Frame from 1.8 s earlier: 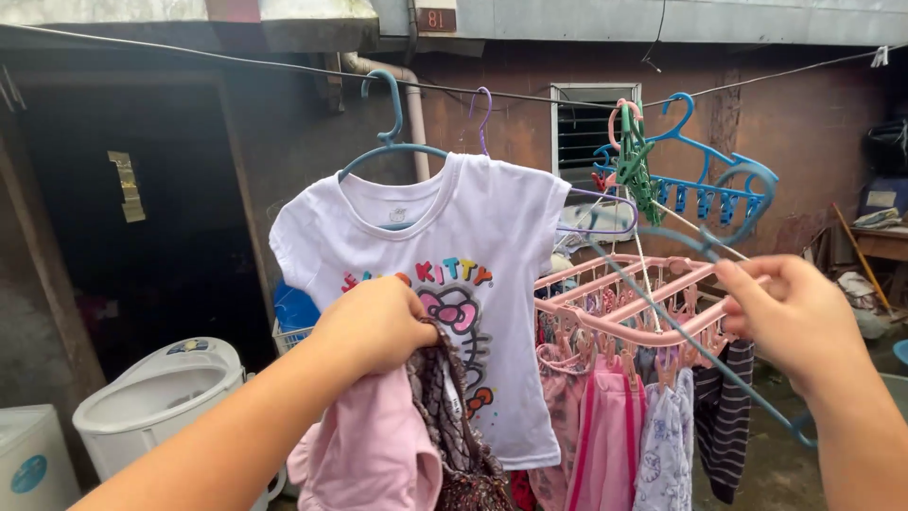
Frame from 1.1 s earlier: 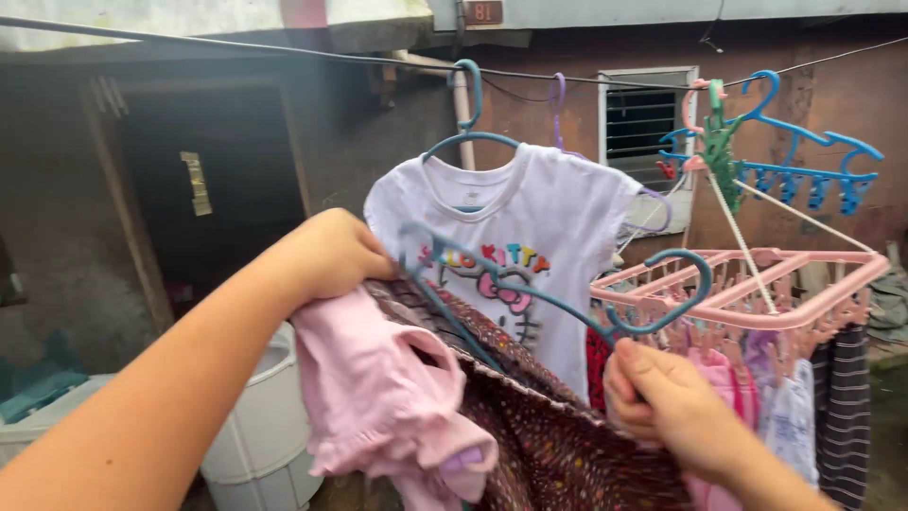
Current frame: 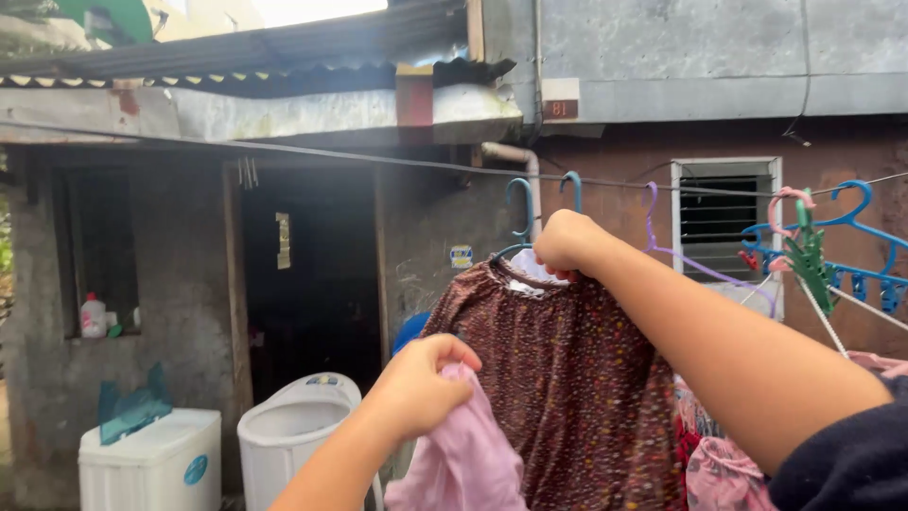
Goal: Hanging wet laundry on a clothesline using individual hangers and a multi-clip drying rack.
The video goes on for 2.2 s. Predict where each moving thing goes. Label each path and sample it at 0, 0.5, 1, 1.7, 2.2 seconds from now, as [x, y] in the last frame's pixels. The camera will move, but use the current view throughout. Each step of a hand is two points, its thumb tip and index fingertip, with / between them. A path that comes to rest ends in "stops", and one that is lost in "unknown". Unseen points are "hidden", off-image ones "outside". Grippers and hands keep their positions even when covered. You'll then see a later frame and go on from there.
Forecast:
small blue plastic hanger: [522, 247] [524, 206] [523, 242] stops
brown floral blouse: [560, 383] [568, 353] [542, 368] stops
pink sleeveless dress: [461, 454] [437, 470] [415, 481] outside [558, 495]
left hand: [463, 392]/[479, 368] [445, 349]/[471, 346] [370, 348]/[378, 319] [440, 400]/[427, 394] [484, 396]/[493, 401]
right hand: [543, 255]/[541, 266] [557, 211]/[557, 223] [455, 481]/[447, 475] [604, 438]/[578, 414] [624, 408]/[606, 382]

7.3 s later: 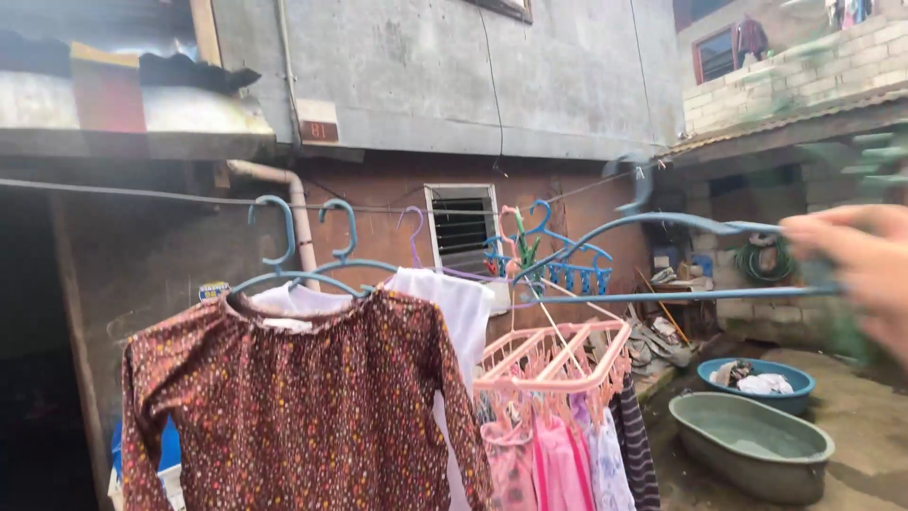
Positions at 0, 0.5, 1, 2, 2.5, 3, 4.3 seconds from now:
pink sleeveless dress: hidden hidden [478, 492] outside outside outside outside
wide blue plastic hanger: [667, 248] [416, 278] stops
green plastic hanger: [844, 241] [468, 182] [557, 280] [756, 437] [772, 452] outside outside
green plastic hanger: [844, 263] [458, 203] [539, 294] [650, 467] [635, 477] [635, 478] [582, 461]
right hand: [784, 222]/[794, 232] [479, 208]/[484, 205] [586, 283]/[574, 300] [726, 430]/[703, 467] [711, 461]/outside [804, 409]/[777, 455] outside

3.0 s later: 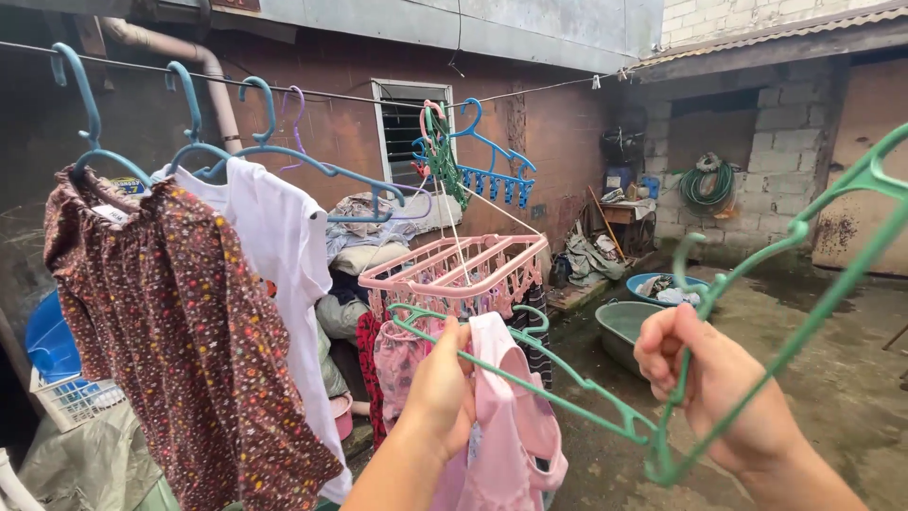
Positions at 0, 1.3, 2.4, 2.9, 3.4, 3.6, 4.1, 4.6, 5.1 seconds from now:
pink sleeveless dress: [508, 426] [480, 432] [781, 462] [659, 460] [620, 461] [603, 449] [560, 436] [546, 427] [543, 407]
green plastic hanger: [773, 305] [569, 402] [675, 353] [663, 351] [611, 383] [616, 362] [573, 337] [565, 321] [521, 302]
green plastic hanger: [525, 369] [480, 355] [427, 404] [520, 396] [519, 313] [528, 337] [481, 333] [457, 318] [414, 307]
left hand: [452, 319]/[502, 322] [388, 328]/[394, 337] [500, 376]/[513, 378] [546, 445]/[547, 443] [529, 368]/[522, 369] [558, 386]/[524, 387] [485, 364]/[473, 380] [467, 349]/[438, 369] [417, 336]/[405, 362]
right hand: [679, 310]/[647, 349] [600, 448]/[598, 480] [706, 341]/[748, 386] [694, 344]/[754, 371] [625, 379]/[687, 391] [631, 348]/[688, 359] [662, 327]/[672, 338] [659, 322]/[666, 330] [629, 328]/[621, 285]

